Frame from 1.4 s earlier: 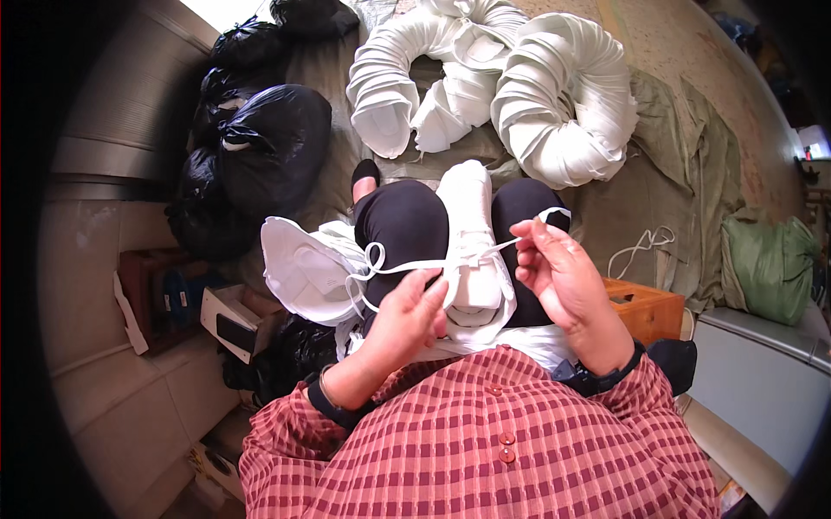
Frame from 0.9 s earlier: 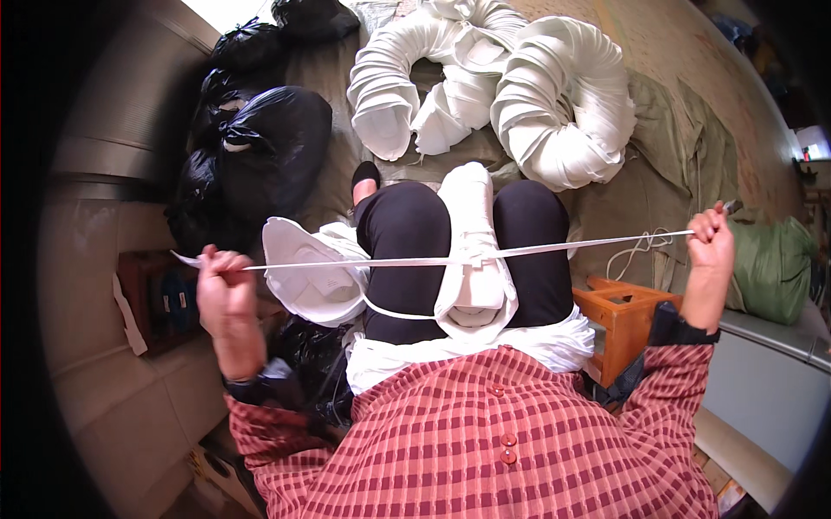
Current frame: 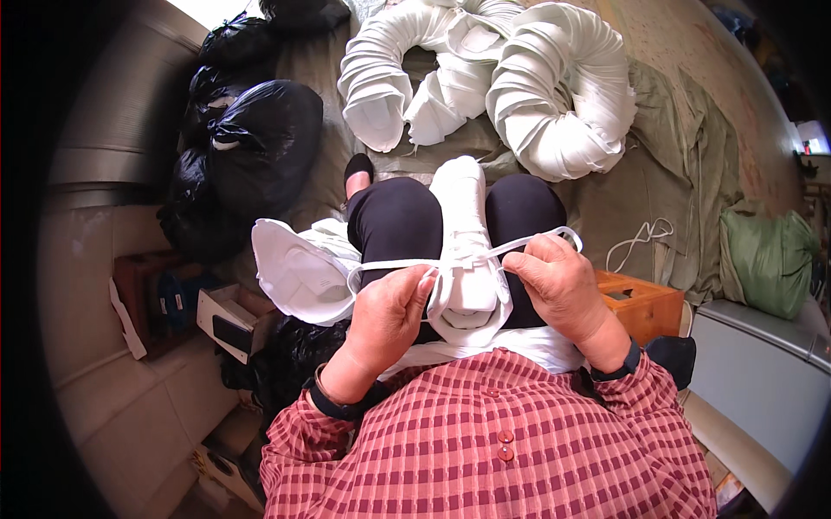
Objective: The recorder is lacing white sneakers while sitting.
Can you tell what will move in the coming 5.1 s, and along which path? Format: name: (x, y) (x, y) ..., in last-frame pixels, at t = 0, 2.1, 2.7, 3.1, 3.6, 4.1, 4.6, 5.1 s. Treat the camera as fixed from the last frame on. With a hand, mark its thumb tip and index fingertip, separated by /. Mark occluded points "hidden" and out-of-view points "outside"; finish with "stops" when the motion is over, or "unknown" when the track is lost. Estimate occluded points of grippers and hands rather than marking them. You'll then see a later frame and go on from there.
white shoelace: (465, 261) (470, 253) (466, 252) (470, 250) (470, 251) (489, 255) (469, 268) (463, 282)
left hand: (430, 280)/(434, 269) (447, 259)/(441, 252) (431, 270)/(432, 260) (441, 259)/(434, 256) (428, 277)/(431, 260) (448, 282)/(452, 267) (473, 285)/(471, 281) (441, 276)/(443, 279)
right hand: (521, 271)/(511, 261) (499, 277)/(492, 263) (496, 279)/(489, 262) (497, 285)/(489, 259) (470, 380)/(467, 381) (516, 273)/(502, 261) (480, 287)/(478, 251) (490, 292)/(487, 232)

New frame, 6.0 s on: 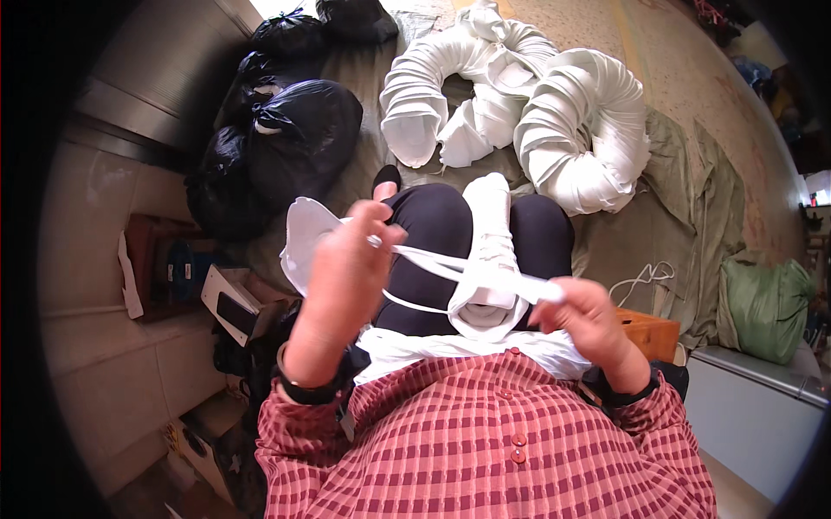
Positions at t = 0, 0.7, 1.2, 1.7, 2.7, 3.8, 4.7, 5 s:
white laced sneaker upper: (490, 259) (489, 253) (492, 249) (492, 246) (497, 244) (491, 256) stops
white shoelace: (454, 266) (449, 372) (449, 366) (446, 364) (570, 260) (506, 270) (509, 269) (503, 266)
left hand: (398, 239)/(385, 222) (497, 352)/(519, 331) (505, 348)/(521, 321) (506, 348)/(507, 329) (528, 333)/(545, 295) (460, 284)/(455, 285) (475, 278)/(459, 280) (485, 282)/(467, 280)
right hand: (541, 309)/(535, 317) (521, 274)/(521, 271) (516, 258)/(520, 252) (518, 272)/(511, 279) (605, 260)/(574, 284) (542, 292)/(532, 283) (518, 300)/(532, 277) (519, 296)/(530, 270)

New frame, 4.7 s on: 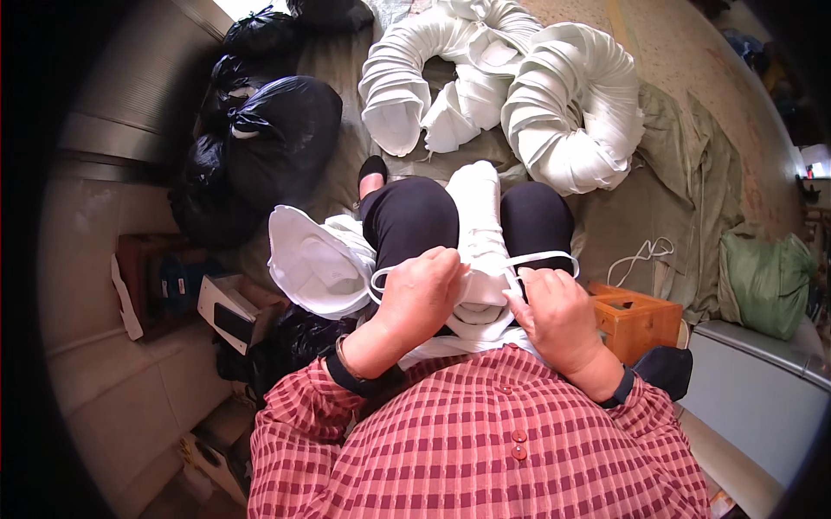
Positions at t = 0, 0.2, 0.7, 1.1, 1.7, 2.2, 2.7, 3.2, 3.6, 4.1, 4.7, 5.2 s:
white laced sneaker upper: (479, 253) (480, 252) (479, 249) (484, 242) (484, 233) (481, 257) (485, 268) (483, 255) stops
white shoelace: (500, 263) (493, 261) (485, 258) (508, 272) (490, 281) (410, 386) (481, 308) (490, 312) (491, 316) (486, 313) (489, 313) (479, 323)
left hand: (464, 276)/(447, 279) (475, 279)/(456, 278) (457, 284)/(454, 273) (475, 303)/(480, 295) (483, 287)/(478, 283) outside/(277, 516) (438, 298)/(433, 295) (478, 343)/(499, 323) (478, 342)/(498, 324) (467, 338)/(491, 313) (471, 332)/(494, 314) (446, 342)/(468, 328)
right hand: (511, 296)/(524, 271) (511, 292)/(521, 264) (512, 289)/(507, 276) (546, 284)/(536, 274) (491, 295)/(494, 252) (497, 294)/(500, 223) (499, 353)/(489, 347) (511, 278)/(515, 261) (496, 280)/(506, 269) (515, 284)/(511, 274) (505, 272)/(502, 265) (527, 298)/(516, 289)

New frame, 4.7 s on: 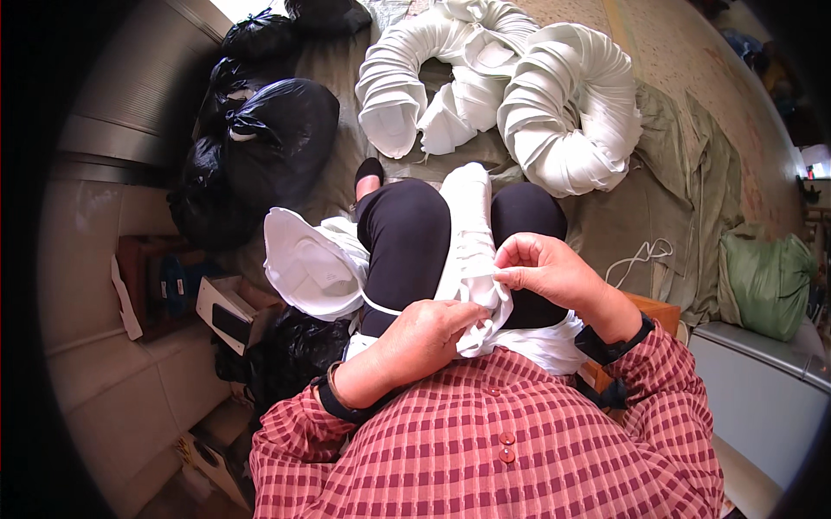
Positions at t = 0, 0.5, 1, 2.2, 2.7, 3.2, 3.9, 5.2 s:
white shoelace: (480, 315) (470, 325) (514, 296) (487, 284) (477, 280) (477, 281) (476, 280) (487, 287)
left hand: (463, 334)/(485, 316) (437, 344)/(459, 330) (460, 307)/(484, 270) (421, 312)/(434, 294) (426, 298)/(433, 284) (433, 291)/(429, 290) (456, 297)/(441, 286) (442, 301)/(439, 291)
right hand: (497, 275)/(494, 267) (519, 300)/(508, 291) (512, 300)/(494, 298) (587, 242)/(577, 227) (522, 290)/(525, 289) (517, 289)/(521, 288) (507, 297)/(512, 294) (524, 307)/(513, 304)

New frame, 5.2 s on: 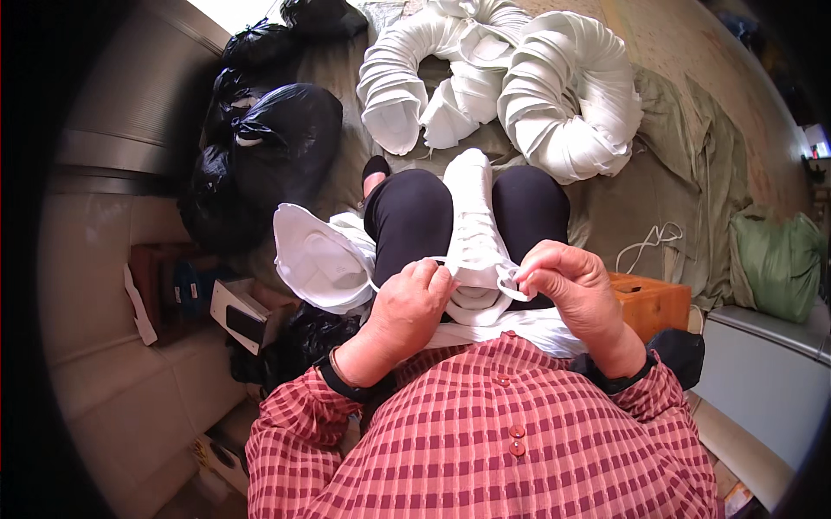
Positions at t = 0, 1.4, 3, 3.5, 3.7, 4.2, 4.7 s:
white shoelace: (490, 269) (458, 303) (464, 288) (447, 292) (447, 289) (457, 278) (469, 263)
left hand: (448, 287)/(445, 277) (450, 301)/(446, 309) (468, 292)/(454, 290) (533, 347)/(519, 335) (514, 345)/(497, 332) (468, 302)/(471, 273) (456, 294)/(487, 260)
right hand: (525, 283)/(514, 280) (502, 293)/(500, 218) (500, 287)/(481, 279) (500, 286)/(497, 272) (530, 304)/(525, 287) (516, 295)/(513, 282) (512, 274)/(507, 260)

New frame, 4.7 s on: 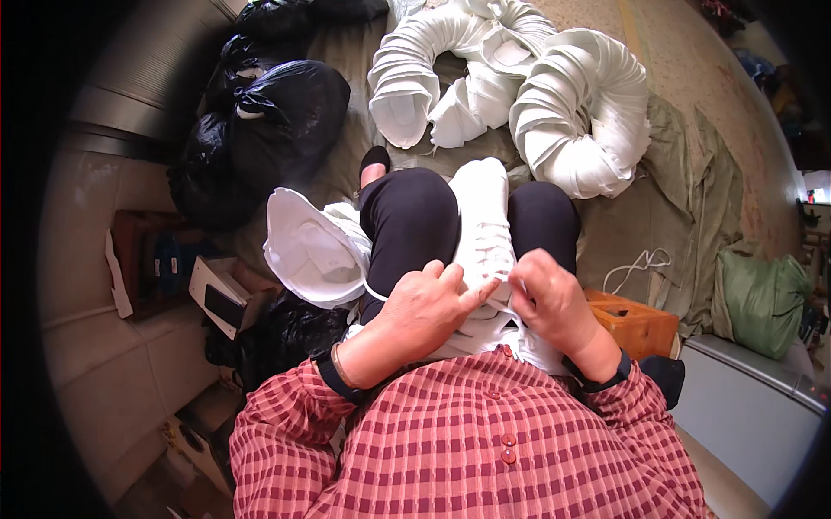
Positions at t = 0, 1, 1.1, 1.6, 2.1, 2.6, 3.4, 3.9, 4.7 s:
white laced sneaker upper: (484, 247) (470, 231) (466, 228) (468, 252) stops
white shoelace: (496, 283) (466, 260) (466, 260) (466, 260) (466, 260) (466, 260) (466, 260) (487, 280) (513, 305)
white unlaced sneaker upper: (316, 248) (316, 248) (316, 248) (307, 250) (332, 232) (448, 304) (520, 288) (506, 245) (418, 216)
stack of white sneaker uppers: (347, 228) (347, 228) (347, 228) (347, 228) (347, 228) (347, 228) (285, 293) (293, 295) (314, 206)
left hand: (456, 302)/(492, 272) (443, 295)/(443, 285) (444, 293)/(445, 283) (293, 267)/(278, 269) (297, 267)/(296, 277) (452, 380)/(436, 376) (397, 339)/(379, 346) (441, 328)/(450, 300) (374, 260)/(376, 242)
right hand: (515, 288)/(514, 275) (503, 298)/(512, 287) (505, 290)/(515, 281) (526, 295)/(530, 274) (414, 357)/(403, 332) (424, 368)/(402, 340) (485, 352)/(469, 315) (495, 316)/(483, 282) (507, 308)/(526, 282)

